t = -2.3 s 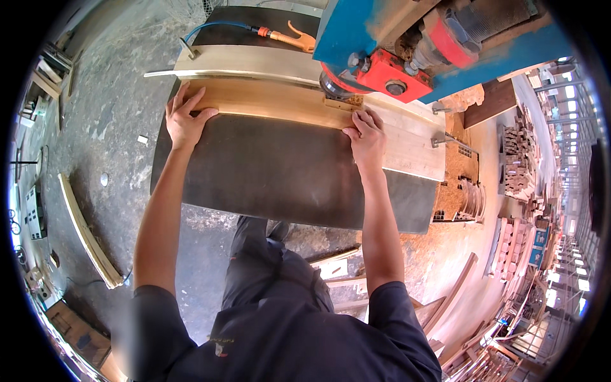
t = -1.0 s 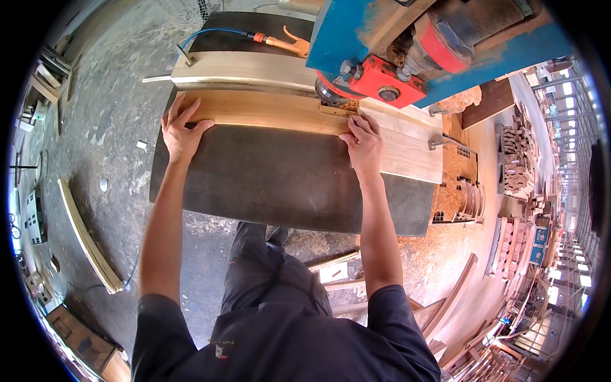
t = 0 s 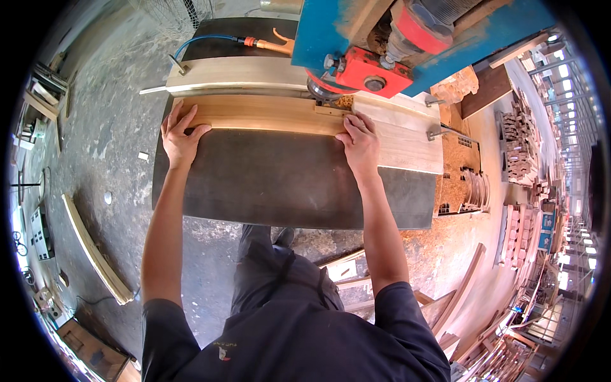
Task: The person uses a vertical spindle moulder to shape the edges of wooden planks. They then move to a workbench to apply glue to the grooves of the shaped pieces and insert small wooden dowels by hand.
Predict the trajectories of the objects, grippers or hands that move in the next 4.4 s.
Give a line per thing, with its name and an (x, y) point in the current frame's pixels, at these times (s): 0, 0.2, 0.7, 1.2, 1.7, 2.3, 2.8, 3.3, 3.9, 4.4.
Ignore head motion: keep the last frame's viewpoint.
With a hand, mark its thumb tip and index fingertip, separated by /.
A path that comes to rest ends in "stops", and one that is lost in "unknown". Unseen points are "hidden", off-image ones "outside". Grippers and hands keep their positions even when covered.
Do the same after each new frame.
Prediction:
curved notched wooden plank: (265, 113) (265, 113) (267, 110) (266, 106) (266, 104) (267, 107) (255, 166) (268, 213) (323, 332) outside
left hand: (207, 128)/(196, 108) (207, 127)/(195, 108) (207, 124)/(196, 104) (208, 120)/(197, 101) (209, 119)/(197, 100) (207, 123)/(196, 104) (205, 189)/(196, 150) (215, 207)/(212, 200) (283, 304)/(289, 300) (256, 306)/(265, 309)
right hand: (341, 135)/(346, 119) (340, 134)/(346, 118) (340, 133)/(346, 115) (339, 129)/(346, 112) (337, 126)/(345, 110) (335, 129)/(343, 113) (338, 205)/(350, 194) (288, 250)/(311, 236) (305, 300)/(317, 305) outside

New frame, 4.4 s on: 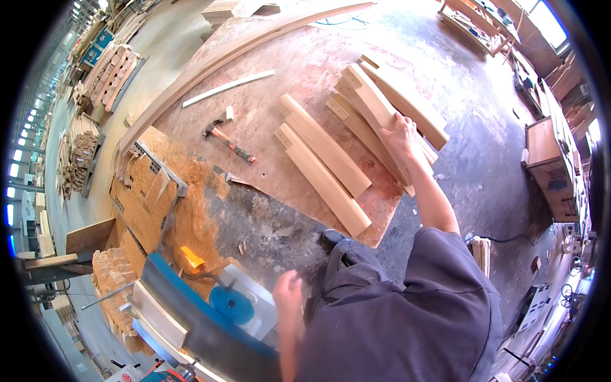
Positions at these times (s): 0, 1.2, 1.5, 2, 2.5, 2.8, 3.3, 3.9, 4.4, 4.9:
curved notched wooden plank: (384, 113) (374, 154) stops
curved notched wooden plank: (326, 145) (326, 145) (326, 145) (328, 198) (258, 285) (257, 304) (254, 317) (252, 358) (244, 359) (249, 365)
left hand: (298, 281)/(294, 273) outside (220, 380)/(207, 378) outside outside (239, 381)/(232, 381) outside (298, 376)/(282, 380) (283, 381)/outside outside
right hand: (383, 130)/(398, 112) (333, 151)/(341, 144) (352, 217)/(352, 209) (334, 260)/(332, 248) (295, 327)/(282, 308) (289, 338)/(274, 318) (276, 344)/(265, 332) (259, 358)/(245, 354) (240, 360)/(225, 357) (251, 371)/(235, 368)

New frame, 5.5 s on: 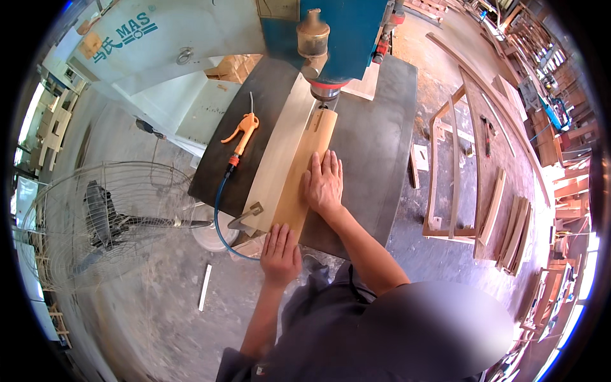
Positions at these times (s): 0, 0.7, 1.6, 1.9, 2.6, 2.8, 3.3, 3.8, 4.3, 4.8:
curved notched wooden plank: (305, 172) (308, 159) (310, 150) (309, 152) (304, 156) (306, 152) (307, 157) (304, 151) stops
left hand: (295, 246)/(292, 231) (306, 218)/(304, 200) (309, 210)/(307, 190) (309, 209)/(307, 191) (299, 211)/(290, 200) (296, 210)/(286, 201) (302, 214)/(292, 204) (297, 208)/(276, 214) (294, 209)/(271, 219) (293, 210)/(271, 219)
right hand: (308, 173)/(319, 153) (318, 146)/(326, 129) (320, 140)/(328, 123) (320, 140)/(328, 123) (323, 151)/(324, 129) (348, 135)/(344, 125) (344, 102)/(334, 94) (336, 102)/(327, 93) stops

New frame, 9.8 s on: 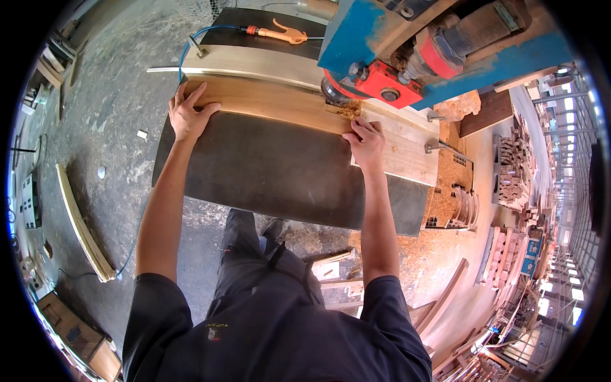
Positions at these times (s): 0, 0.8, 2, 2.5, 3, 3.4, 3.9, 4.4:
curved notched wooden plank: (273, 101) (272, 105) (274, 104) (275, 107) (274, 110) (270, 148) (275, 183) (284, 309)
left hand: (216, 105)/(205, 84) (213, 107)/(202, 85) (214, 107)/(203, 84) (212, 109)/(202, 86) (207, 117)/(196, 96) (208, 154)/(216, 117) (214, 163)/(242, 148) (253, 298)/(276, 295)
right hand: (347, 136)/(352, 121) (345, 138)/(350, 125) (346, 137)/(352, 123) (345, 138)/(350, 125) (341, 139)/(345, 128) (338, 190)/(345, 181) (273, 255)/(280, 251) (279, 309)/(281, 305)

